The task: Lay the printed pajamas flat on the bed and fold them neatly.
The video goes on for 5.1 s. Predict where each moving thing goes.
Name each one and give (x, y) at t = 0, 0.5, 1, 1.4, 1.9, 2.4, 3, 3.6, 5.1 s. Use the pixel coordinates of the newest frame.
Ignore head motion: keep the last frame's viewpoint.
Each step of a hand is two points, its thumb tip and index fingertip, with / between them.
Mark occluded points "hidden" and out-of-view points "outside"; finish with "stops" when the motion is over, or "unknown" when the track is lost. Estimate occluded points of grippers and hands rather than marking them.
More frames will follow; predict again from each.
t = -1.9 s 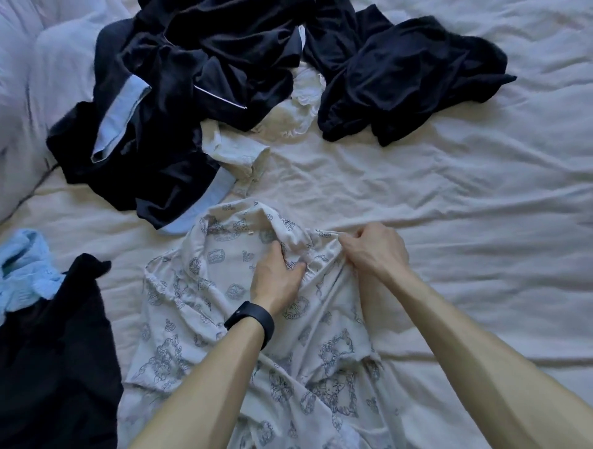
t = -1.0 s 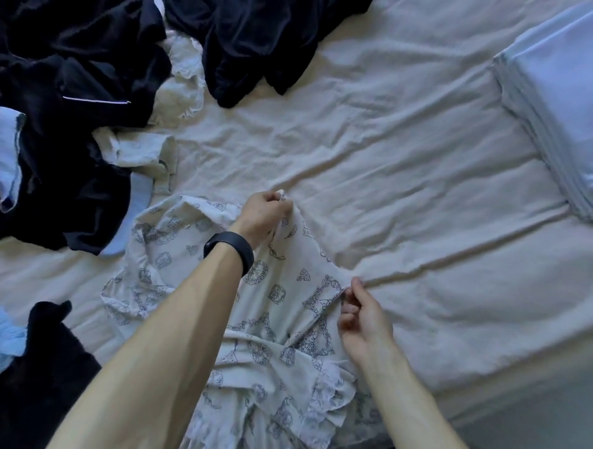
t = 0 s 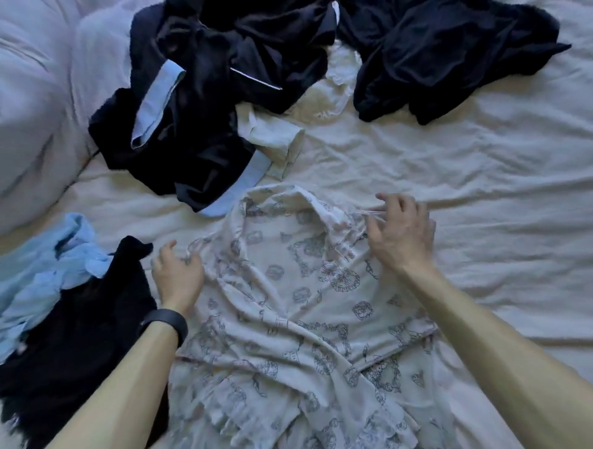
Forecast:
white printed pajama top: (306, 333) (308, 329) (304, 331) (304, 331) (304, 331) (304, 331) (303, 372) outside (305, 342)
left hand: (195, 252)/(177, 244) (189, 245)/(186, 247) (272, 357)/(257, 308) (264, 388)/(274, 368) (266, 416)/(276, 376) outside outside outside (215, 280)/(213, 272)
right hand: (372, 215)/(378, 201) (367, 203)/(374, 202) (298, 341)/(308, 297) (305, 433)/(329, 404) outside/(338, 422) outside outside outside (357, 263)/(364, 255)

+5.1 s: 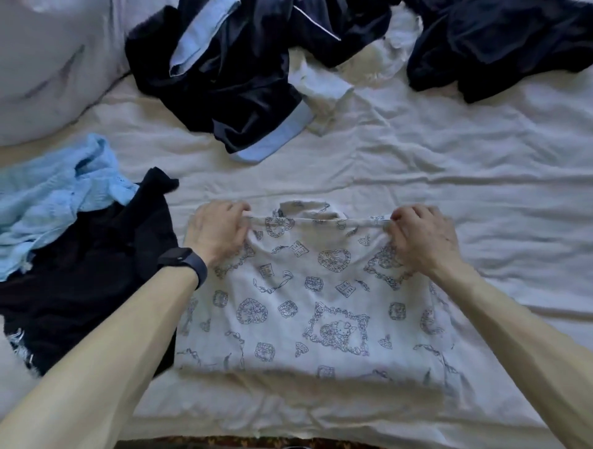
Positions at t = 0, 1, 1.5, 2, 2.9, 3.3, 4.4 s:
white printed pajama top: (320, 296) (312, 289) (312, 286) stops
left hand: (248, 222)/(244, 216) (253, 209)/(242, 187) (284, 198)/(273, 210) (212, 224)/(197, 231) (279, 227)/(274, 201) (295, 273)/(292, 238) (450, 378)/(442, 326)
right hand: (390, 225)/(395, 220) (364, 222)/(373, 203) (333, 204)/(346, 215) (415, 223)/(424, 237) (328, 236)/(337, 207) (297, 268)/(302, 235) (490, 372)/(495, 335)

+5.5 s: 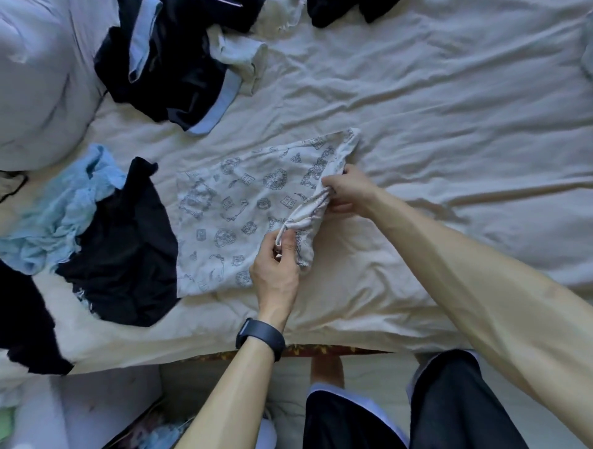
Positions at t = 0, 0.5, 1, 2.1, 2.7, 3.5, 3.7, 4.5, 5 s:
white printed pajama top: (255, 215) (209, 226) (217, 239) (234, 268) (245, 287) (240, 284) (240, 284) (236, 292) (249, 380)
left hand: (287, 229)/(293, 237) (173, 258)/(181, 259) (171, 284)/(179, 289) (199, 318)/(198, 318) (259, 227)/(254, 204) (274, 246)/(288, 226) (267, 250)/(277, 226) (211, 342)/(217, 337) (213, 433)/(211, 422)
right hand: (326, 186)/(325, 181) (217, 179)/(222, 164) (152, 211)/(179, 187) (279, 333)/(268, 311) (263, 248)/(280, 240) (284, 314)/(285, 291) (279, 320)/(286, 299) (280, 337)/(289, 342) (297, 432)/(307, 423)

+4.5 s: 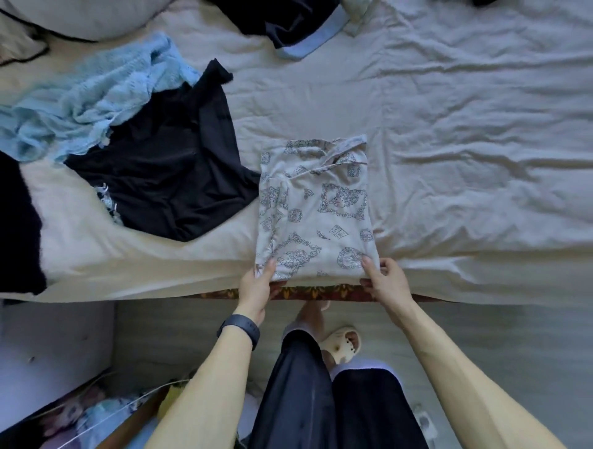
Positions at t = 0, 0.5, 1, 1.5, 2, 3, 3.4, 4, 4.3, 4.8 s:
white printed pajama top: (315, 211) (321, 299) (320, 257) (323, 249) (326, 246) hidden hidden hidden hidden hidden
left hand: (277, 258)/(273, 261) (269, 354)/(262, 347) (275, 238)/(271, 243) (280, 214)/(266, 225) (288, 227)/(286, 229) unknown
right hand: (362, 258)/(366, 266) (375, 350)/(383, 343) (366, 241)/(371, 251) (371, 219)/(381, 237) (373, 220)/(369, 231) unknown

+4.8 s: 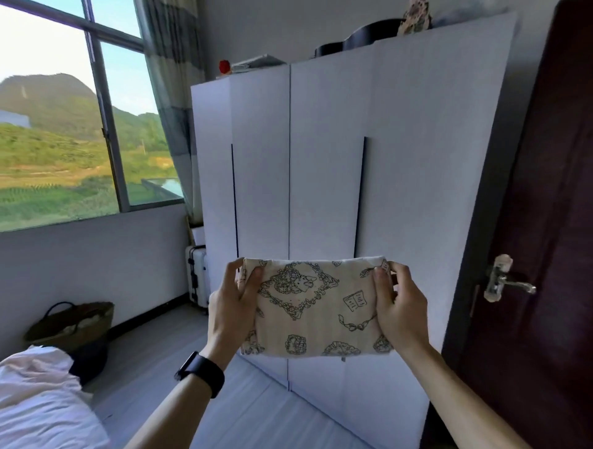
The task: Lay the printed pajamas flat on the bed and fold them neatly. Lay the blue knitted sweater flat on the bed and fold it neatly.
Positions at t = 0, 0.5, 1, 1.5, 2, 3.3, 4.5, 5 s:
white printed pajama top: (315, 307) (287, 297) (249, 401) outside outside outside stops
left hand: (256, 267)/(249, 262) (244, 283)/(239, 284) (205, 427)/(204, 436) outside outside outside outside outside
right hand: (381, 267)/(378, 267) (316, 260)/(315, 261) (245, 354)/(243, 357) (130, 443)/(131, 446) outside outside outside (108, 386)/(74, 399)

